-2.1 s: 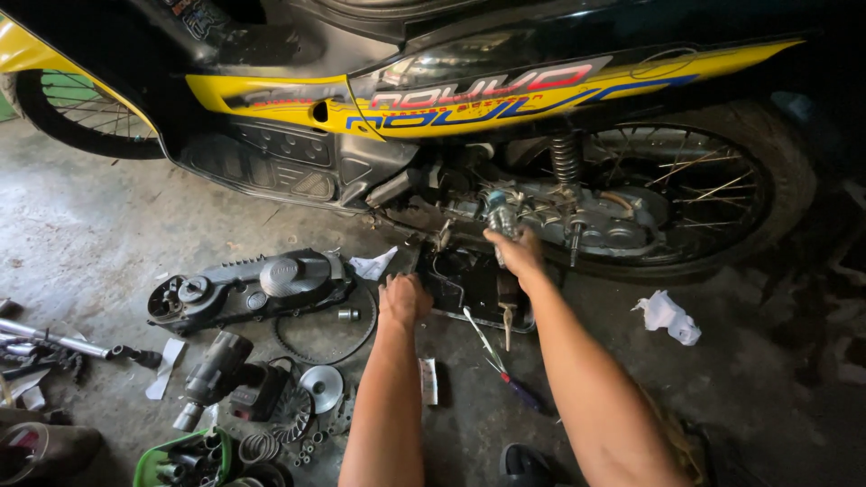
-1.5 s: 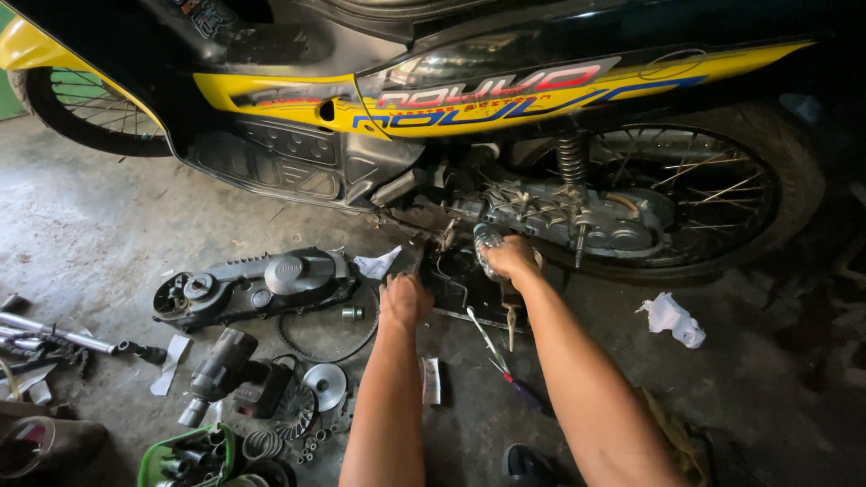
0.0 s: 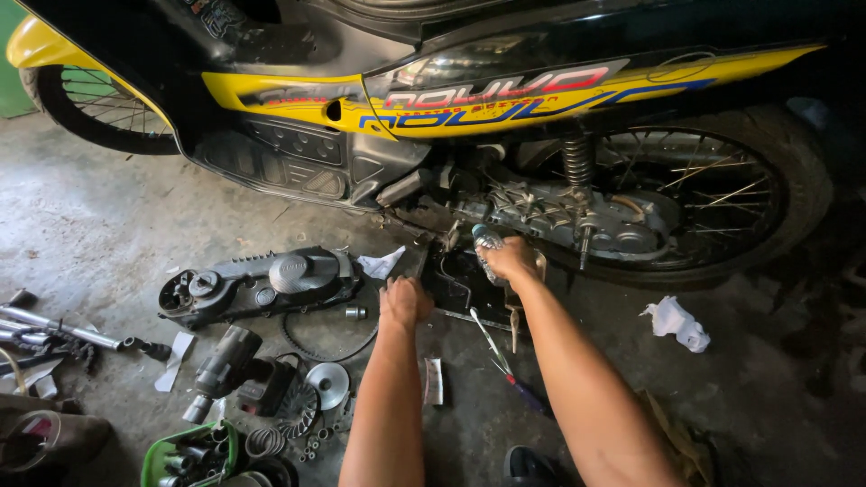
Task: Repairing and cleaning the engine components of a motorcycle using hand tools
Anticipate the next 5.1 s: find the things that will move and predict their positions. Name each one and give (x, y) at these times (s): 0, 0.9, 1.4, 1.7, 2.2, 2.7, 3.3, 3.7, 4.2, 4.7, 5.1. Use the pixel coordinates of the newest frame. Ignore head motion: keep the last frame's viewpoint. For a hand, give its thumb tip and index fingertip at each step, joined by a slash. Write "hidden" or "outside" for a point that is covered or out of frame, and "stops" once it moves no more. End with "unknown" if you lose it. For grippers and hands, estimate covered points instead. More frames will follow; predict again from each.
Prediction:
small clear plastic bottle: (492, 253) (512, 218) (489, 255) (486, 258) (486, 258) (484, 252) (485, 241) (478, 248) (473, 244) (489, 249) (493, 249)
light blue bottle cap: (480, 231) (512, 189) (483, 231) (478, 235) (479, 235) (473, 227) (478, 217) (470, 226) (465, 218) (478, 226) (485, 227)
right hand: (480, 254)/(491, 256) (481, 220)/(521, 215) (474, 257)/(500, 253) (474, 260)/(494, 256) (475, 258)/(494, 255) (464, 255)/(485, 252) (466, 244)/(490, 250) (459, 248)/(481, 251) (456, 236)/(473, 244) (478, 235)/(488, 245) (484, 237)/(495, 247)

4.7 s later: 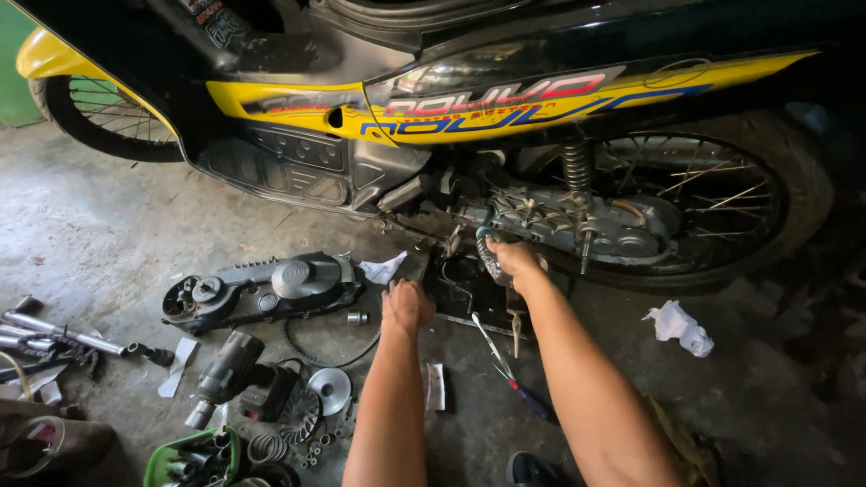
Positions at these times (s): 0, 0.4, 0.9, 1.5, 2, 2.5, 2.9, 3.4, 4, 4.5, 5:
small clear plastic bottle: (494, 256) (497, 255) (507, 248) (525, 262) (512, 263) (517, 248) (503, 255) (490, 256) (493, 273) (494, 263) (508, 260)
light blue bottle cap: (483, 233) (489, 234) (501, 220) (518, 241) (502, 243) (506, 232) (488, 246) (479, 246) (475, 262) (485, 253) (495, 243)
left hand: (414, 294)/(418, 299) (410, 293)/(419, 301) (418, 293)/(422, 301) (421, 292)/(426, 299) (420, 292)/(427, 300) (419, 292)/(428, 299) (454, 255)/(450, 255) (481, 241)/(477, 242) (489, 251)/(471, 265) (476, 236)/(454, 265) (499, 251)/(496, 234)
right hand: (483, 241)/(493, 252) (488, 244)/(499, 253) (485, 251)/(523, 243) (502, 259)/(523, 271) (489, 259)/(515, 270) (497, 258)/(525, 240) (492, 264)/(505, 241) (483, 275)/(497, 259) (479, 294)/(492, 271) (493, 275)/(507, 258) (493, 273)/(510, 262)

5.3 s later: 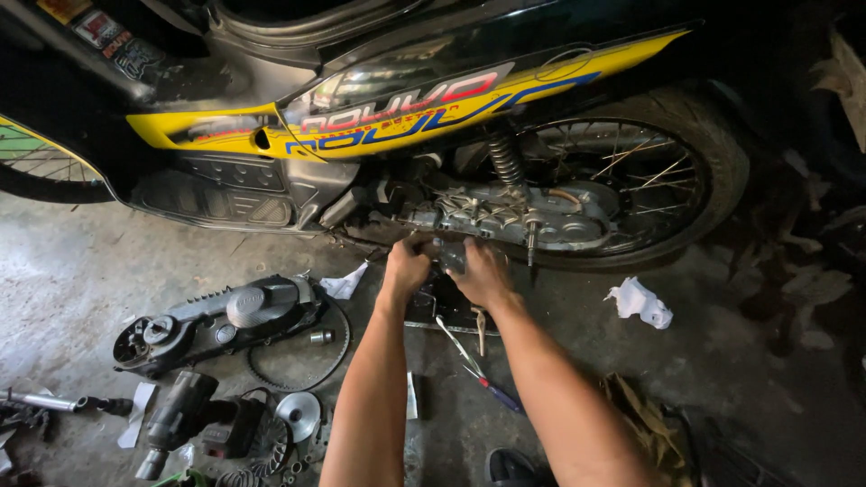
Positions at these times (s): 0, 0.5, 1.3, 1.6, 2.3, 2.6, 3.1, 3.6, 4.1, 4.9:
light blue bottle cap: (437, 243) (424, 241) (417, 239) (413, 238) (418, 240) (419, 240) (419, 238) (404, 241) (393, 243) (400, 232)
left hand: (437, 243)/(435, 237) (414, 232)/(427, 223) (403, 229)/(414, 223) (412, 240)/(412, 232) (417, 242)/(420, 231) (420, 240)/(421, 226) (420, 243)/(419, 226) (400, 241)/(401, 237) (391, 241)/(395, 237) (401, 232)/(398, 224)
right hand: (450, 274)/(467, 254) (457, 267)/(466, 233) (457, 265)/(471, 235) (460, 267)/(473, 241) (462, 268)/(474, 245) (459, 267)/(475, 243) (459, 266)/(474, 246) (447, 277)/(455, 245) (439, 267)/(445, 230) (436, 261)/(450, 225)

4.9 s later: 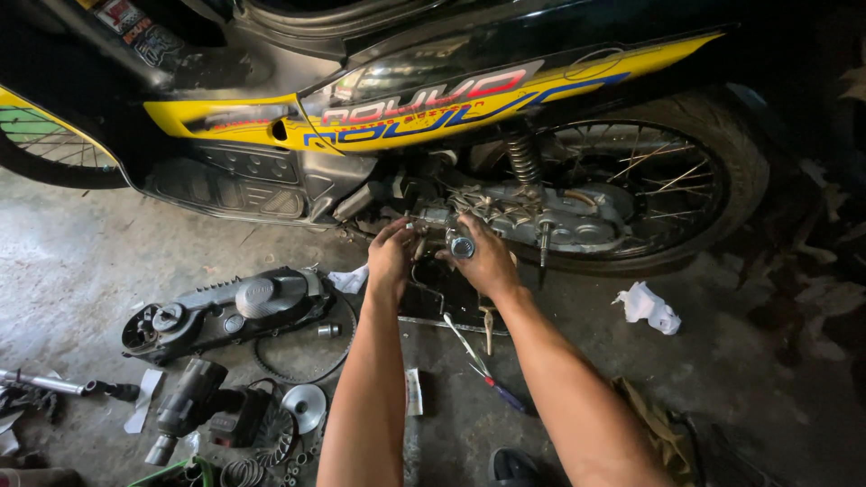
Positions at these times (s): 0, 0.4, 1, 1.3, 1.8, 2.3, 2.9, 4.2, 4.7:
small clear plastic bottle: (463, 246) (456, 249) (455, 256) (451, 260) (452, 253) (450, 260) (483, 266) (476, 262) (473, 257)
light blue bottle cap: (409, 227) (432, 235) (435, 240) (433, 243) (438, 235) (434, 243) (476, 242) (469, 239) (465, 230)
left hand: (410, 228)/(407, 219) (436, 235)/(429, 220) (441, 243)/(432, 228) (433, 247)/(428, 225) (434, 239)/(425, 227) (430, 241)/(419, 230) (413, 259)/(405, 257) (401, 266)/(394, 268) (401, 267)/(395, 272)
right hand: (444, 258)/(459, 222) (449, 270)/(463, 236) (446, 278)/(459, 249) (439, 283)/(452, 282) (439, 277)/(450, 261) (443, 289)/(448, 266) (454, 265)/(473, 266) (456, 255)/(475, 268) (452, 253)/(472, 259)

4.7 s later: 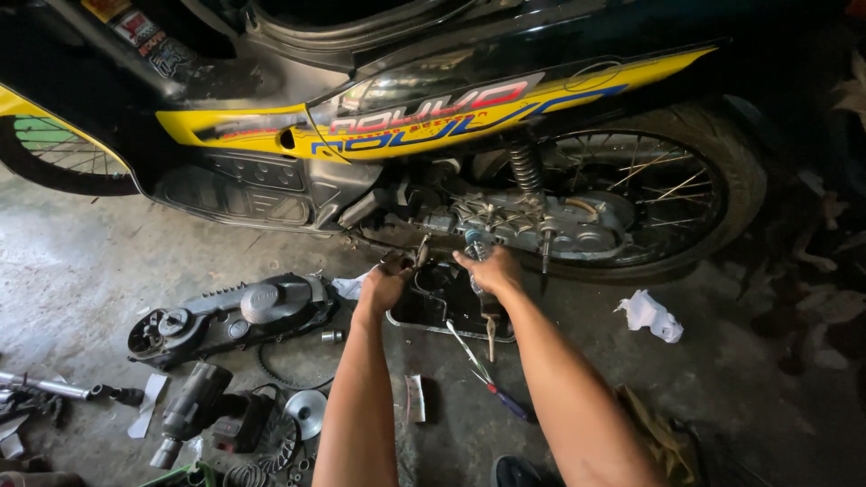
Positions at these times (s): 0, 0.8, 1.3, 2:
small clear plastic bottle: (480, 261) (487, 259) (484, 265) (452, 269)
light blue bottle cap: (472, 234) (480, 236) (476, 242) (440, 250)
left hand: (409, 270)/(402, 275) (410, 272)/(402, 275) (407, 273)/(399, 279) (436, 255)/(438, 238)
right hand: (459, 257)/(479, 263) (466, 270)/(484, 267) (462, 267)/(483, 271) (432, 294)/(444, 271)

